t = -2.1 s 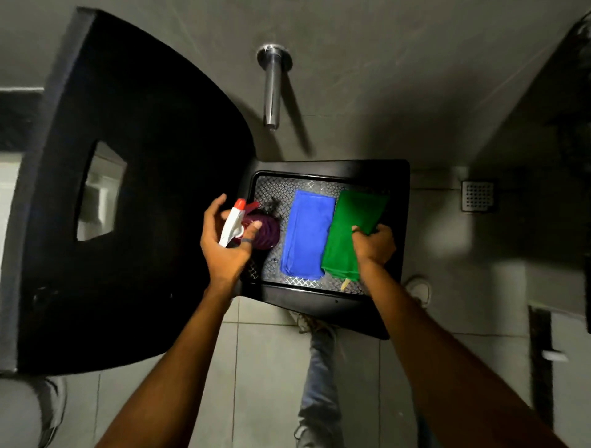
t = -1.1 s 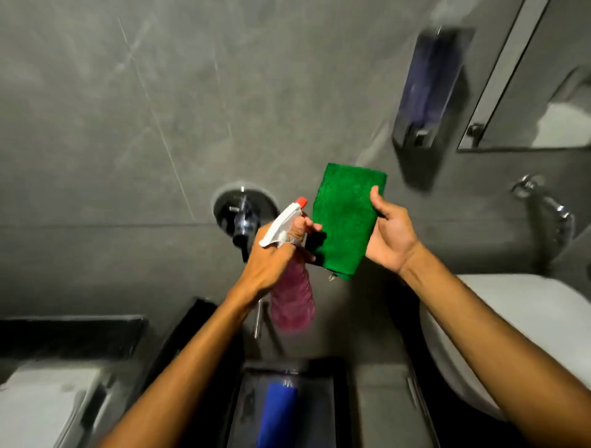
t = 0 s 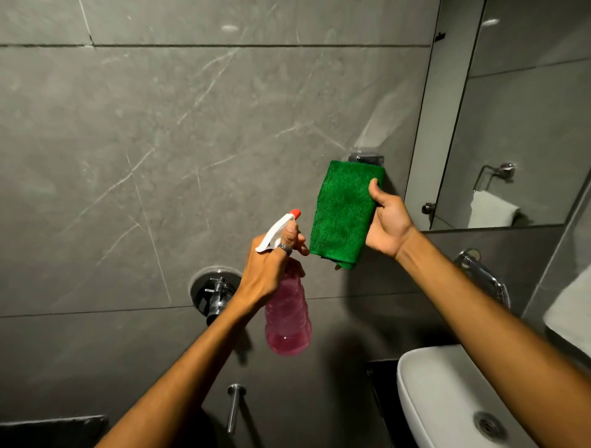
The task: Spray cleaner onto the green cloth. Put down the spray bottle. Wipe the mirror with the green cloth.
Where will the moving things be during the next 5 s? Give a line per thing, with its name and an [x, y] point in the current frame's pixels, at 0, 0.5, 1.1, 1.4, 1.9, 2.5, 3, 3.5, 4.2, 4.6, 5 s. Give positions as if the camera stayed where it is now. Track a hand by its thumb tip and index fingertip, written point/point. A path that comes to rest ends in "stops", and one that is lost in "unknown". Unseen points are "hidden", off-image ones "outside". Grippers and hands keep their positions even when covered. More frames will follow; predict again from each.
pink spray bottle: [286, 296] [258, 377] outside outside outside stops
green cloth: [345, 212] [331, 256] [290, 404] [287, 425] [330, 389] [483, 183] [426, 197] [481, 190] [544, 180] [449, 135] [495, 96]
left hand: [296, 220]/[302, 208] [272, 316]/[275, 301] outside outside [281, 417]/[270, 382] [427, 136]/[433, 122] [415, 124]/[436, 103] [415, 115]/[433, 71] [416, 114]/[427, 68] [417, 87]/[425, 47] [422, 65]/[431, 22]
right hand: [369, 180]/[338, 187] [352, 229]/[324, 236] [310, 379]/[285, 384] [307, 399]/[284, 401] [351, 366]/[323, 365] [474, 183]/[463, 186] [408, 193]/[423, 174] [476, 182]/[495, 166] [549, 165]/[571, 156] [436, 119]/[461, 99] [482, 78]/[512, 51]

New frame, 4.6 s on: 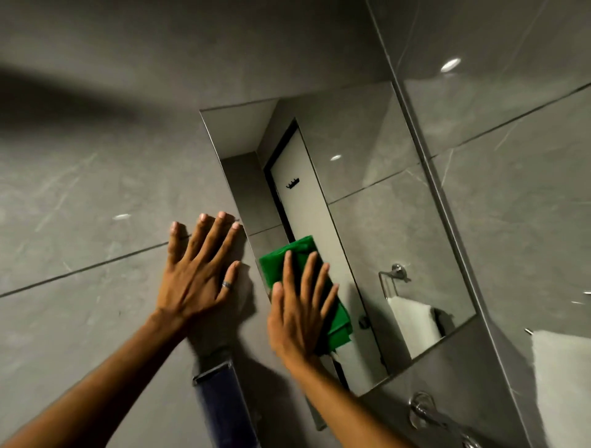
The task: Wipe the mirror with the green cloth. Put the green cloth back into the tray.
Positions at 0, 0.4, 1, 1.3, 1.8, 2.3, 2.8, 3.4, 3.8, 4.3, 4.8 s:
green cloth: [305, 294] [328, 241] [400, 182] [301, 191] [249, 139] [376, 112] [361, 148] [208, 266] outside hidden hidden
left hand: [239, 266]/[233, 226] [234, 244]/[227, 206] [237, 236]/[227, 198] [234, 232]/[213, 193] [215, 217]/[199, 181] [219, 218]/[198, 182] [218, 218]/[198, 179] [190, 270]/[184, 265] outside unknown
right hand: [283, 282]/[297, 255] [307, 230]/[318, 203] [387, 160]/[400, 147] [275, 172]/[291, 147] [217, 123]/[222, 94] [361, 91]/[369, 77] [326, 129]/[352, 111] [209, 238]/[194, 239] outside outside outside

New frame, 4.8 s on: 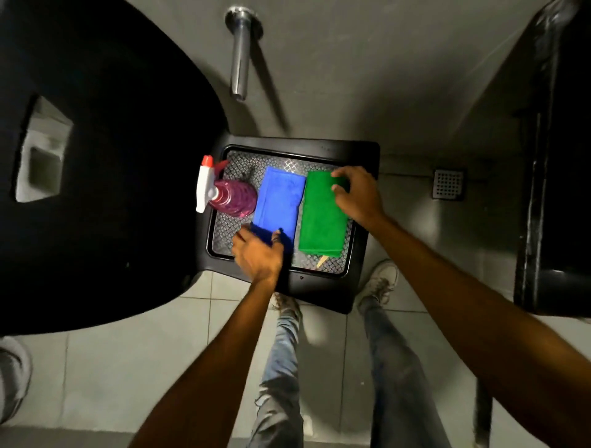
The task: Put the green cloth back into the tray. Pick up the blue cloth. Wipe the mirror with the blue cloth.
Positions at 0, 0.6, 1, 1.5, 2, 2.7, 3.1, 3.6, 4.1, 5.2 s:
blue cloth: [278, 209] [362, 222] hidden hidden hidden hidden hidden hidden hidden hidden
left hand: [279, 235]/[251, 235] [359, 204]/[360, 209] unknown
right hand: [337, 191]/[334, 180] [389, 203]/[342, 210] unknown

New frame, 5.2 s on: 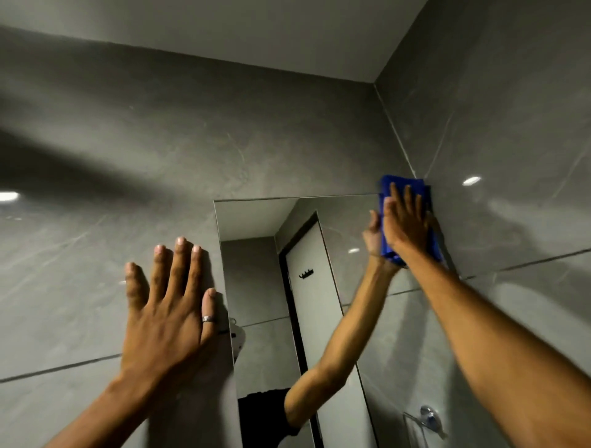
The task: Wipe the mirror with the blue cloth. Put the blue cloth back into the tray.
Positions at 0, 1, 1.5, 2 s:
blue cloth: [408, 220] outside hidden hidden
right hand: [392, 201]/[400, 186] outside unknown

